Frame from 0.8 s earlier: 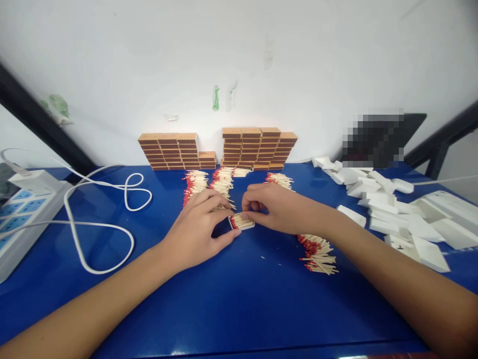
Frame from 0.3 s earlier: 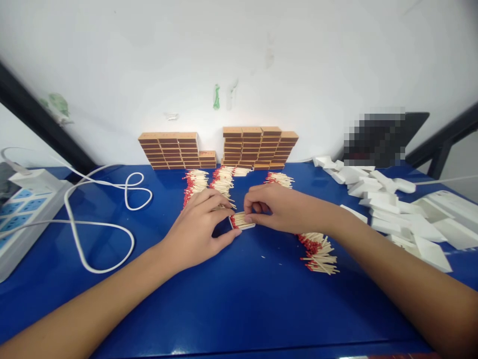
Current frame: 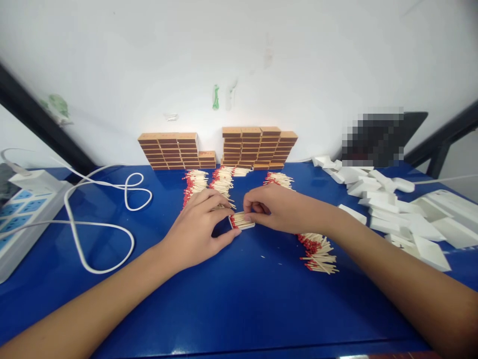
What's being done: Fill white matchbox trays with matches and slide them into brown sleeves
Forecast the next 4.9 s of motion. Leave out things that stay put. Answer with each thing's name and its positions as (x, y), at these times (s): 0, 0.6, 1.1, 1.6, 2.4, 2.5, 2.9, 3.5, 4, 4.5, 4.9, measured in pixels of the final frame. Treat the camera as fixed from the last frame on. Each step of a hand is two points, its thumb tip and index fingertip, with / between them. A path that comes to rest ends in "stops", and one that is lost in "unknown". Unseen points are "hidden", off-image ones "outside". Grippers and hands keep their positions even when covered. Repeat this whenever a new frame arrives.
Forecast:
white tray filled with matches: (242, 221) (242, 221) (241, 221) (241, 216) (227, 191) (228, 193) (229, 191) (233, 191) (234, 193) (235, 195) (236, 197)
brown matchbox sleeve: (288, 135) (288, 135) (288, 135) (291, 130) (253, 181) (252, 183) (253, 183) (255, 182) (256, 185) (255, 186) (252, 189)
left hand: (239, 228)/(239, 218) (238, 229)/(238, 217) (238, 229)/(236, 219) (237, 224)/(236, 212) (224, 200)/(218, 187) (225, 201)/(221, 188) (226, 201)/(220, 188) (228, 204)/(224, 185) (229, 205)/(225, 186) (229, 206)/(238, 184) (227, 207)/(241, 194)
right hand: (248, 216)/(255, 220) (274, 172)/(283, 175) (303, 135)/(309, 151) (296, 125)/(302, 138) (255, 184)/(263, 195) (257, 183)/(262, 195) (258, 182)/(261, 195) (262, 179)/(262, 186) (263, 180)/(261, 177) (262, 180)/(256, 179) (258, 183)/(254, 184)

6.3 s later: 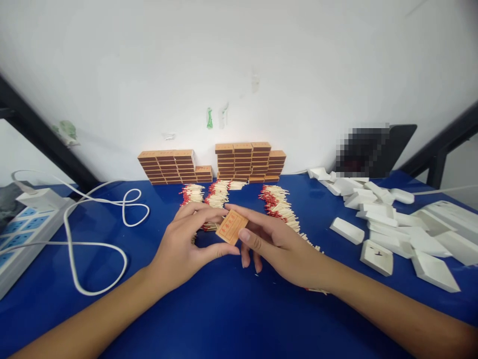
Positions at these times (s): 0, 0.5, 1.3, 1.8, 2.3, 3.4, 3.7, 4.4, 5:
brown matchbox sleeve: (232, 227) (221, 202) (205, 162) (205, 162) (205, 162) (201, 165) stops
small bunch of matches: (237, 185) (237, 185) (237, 185) (237, 185) (237, 185) (237, 185) (236, 185) (245, 200) (245, 206)
left hand: (237, 249)/(229, 214) (214, 208)/(215, 192) (200, 166)/(208, 166) (204, 166)/(216, 168) (206, 166)/(214, 161) (246, 288)/(233, 247) (251, 290)/(240, 253) (249, 284)/(240, 253) (249, 283)/(238, 254)
right hand: (237, 228)/(222, 208) (247, 216)/(238, 194) (260, 207)/(249, 201) (260, 205)/(252, 205) (317, 185)/(326, 188) (240, 210)/(242, 213) (235, 189)/(237, 183) (243, 202)/(249, 200) (243, 189)/(242, 190)

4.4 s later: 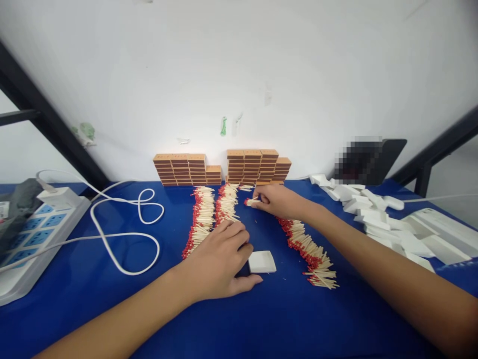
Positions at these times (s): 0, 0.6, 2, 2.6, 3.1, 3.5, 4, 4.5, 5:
white matchbox tray: (262, 262) (262, 262) (261, 260) (247, 226) (231, 212) stops
left hand: (263, 279)/(253, 252) (263, 278)/(251, 252) (254, 269)/(250, 254) (242, 235)/(236, 225) (228, 219)/(223, 211) (229, 219)/(223, 212) stops
right hand: (252, 204)/(257, 203) (251, 192)/(249, 193) (261, 196)/(263, 199) (255, 194)/(257, 198) (241, 210)/(243, 214) (247, 185)/(250, 190) (250, 194)/(250, 197) (254, 192)/(259, 196) (257, 189)/(258, 192)

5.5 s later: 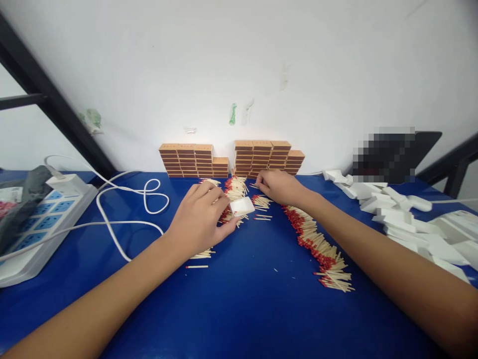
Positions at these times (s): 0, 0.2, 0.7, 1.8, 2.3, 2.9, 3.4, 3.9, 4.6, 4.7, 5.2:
right hand: (259, 184)/(259, 188) (257, 185)/(258, 189) (249, 185)/(255, 190) (248, 189)/(254, 192) (250, 192)/(253, 193) (251, 191)/(253, 195) (258, 190)/(262, 195) (252, 192)/(257, 197) (267, 192)/(265, 196) (267, 193)/(265, 197) (261, 192)/(263, 196)

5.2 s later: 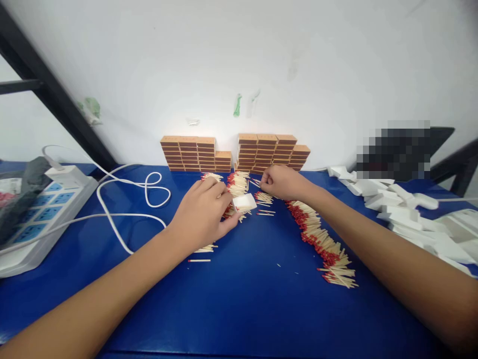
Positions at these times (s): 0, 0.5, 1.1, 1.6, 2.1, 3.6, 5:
right hand: (264, 187)/(266, 191) (261, 182)/(262, 190) (255, 182)/(264, 194) (248, 186)/(255, 193) (244, 192)/(251, 192) (261, 179)/(264, 183) (269, 183)/(269, 184)

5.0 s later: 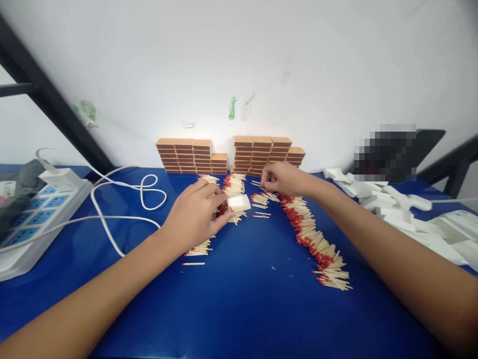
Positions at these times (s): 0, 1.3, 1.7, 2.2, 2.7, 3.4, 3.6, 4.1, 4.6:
right hand: (265, 185)/(265, 186) (253, 185)/(259, 190) (245, 185)/(252, 189) (236, 202)/(242, 203) (272, 192)/(285, 194) (279, 197)/(286, 190) (279, 197)/(286, 190) (278, 197)/(285, 192) (266, 198)/(271, 200)

